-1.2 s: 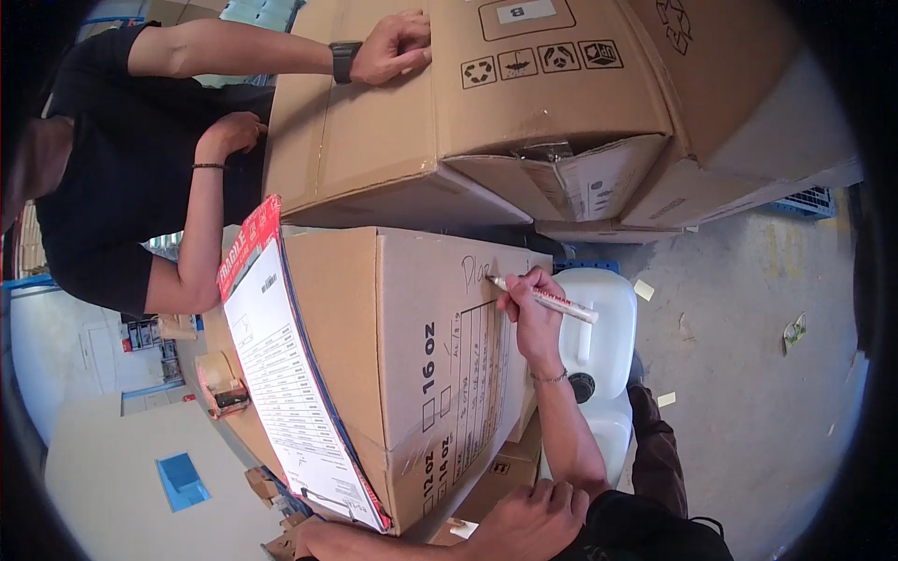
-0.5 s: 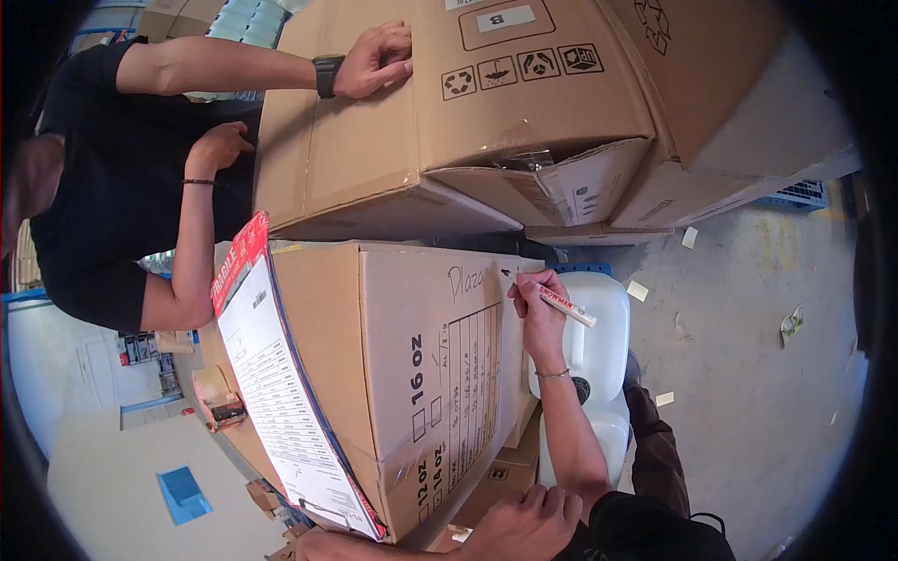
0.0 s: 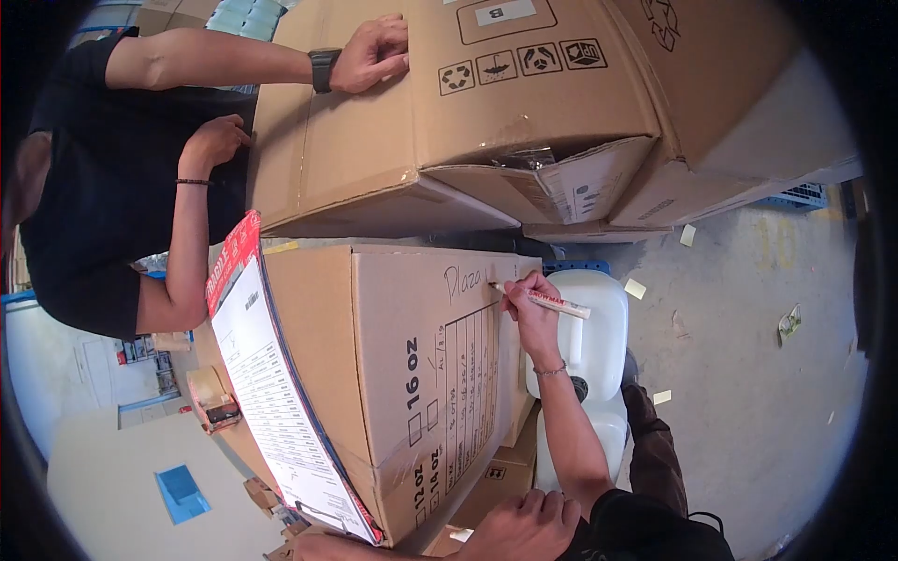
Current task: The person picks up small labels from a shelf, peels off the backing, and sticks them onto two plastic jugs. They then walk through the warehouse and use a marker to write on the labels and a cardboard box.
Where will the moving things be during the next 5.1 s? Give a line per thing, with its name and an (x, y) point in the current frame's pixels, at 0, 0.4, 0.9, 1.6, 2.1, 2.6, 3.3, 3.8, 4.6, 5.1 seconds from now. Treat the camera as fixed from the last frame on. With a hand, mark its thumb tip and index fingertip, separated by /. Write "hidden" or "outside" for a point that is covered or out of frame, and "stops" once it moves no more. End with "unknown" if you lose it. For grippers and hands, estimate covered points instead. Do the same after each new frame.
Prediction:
white marker pen: (542, 300) (544, 296) (541, 296) (547, 296) (548, 291) (546, 289) (561, 289) (554, 287) (549, 291) (570, 325)
right hand: (509, 280)/(515, 291) (515, 276)/(520, 288) (512, 276)/(517, 289) (519, 278)/(525, 290) (523, 274)/(526, 287) (520, 271)/(524, 284) (535, 270)/(539, 282) (528, 269)/(532, 280) (525, 277)/(530, 287) (547, 306)/(549, 314)

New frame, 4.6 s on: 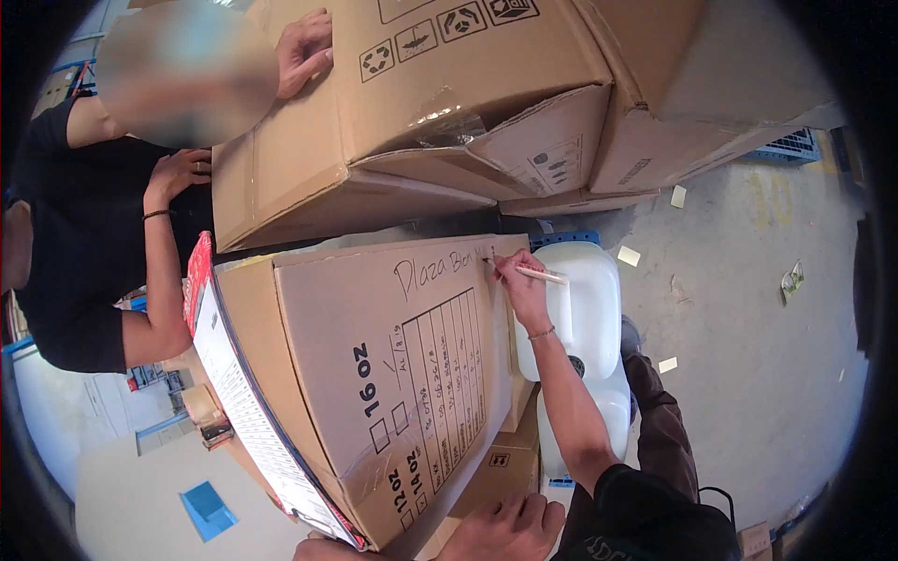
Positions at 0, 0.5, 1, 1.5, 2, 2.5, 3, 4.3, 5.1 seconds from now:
white marker pen: (526, 271) (549, 307) (551, 305) (517, 314) (509, 316) (514, 310) (512, 307) (520, 298) (521, 296)
right hand: (498, 259)/(505, 269) (522, 289)/(526, 297) (517, 286)/(523, 288) (470, 299)/(485, 305) (466, 302)/(478, 309) (473, 297)/(483, 305) (474, 292)/(486, 302) (489, 281)/(495, 294) (491, 280)/(498, 291)

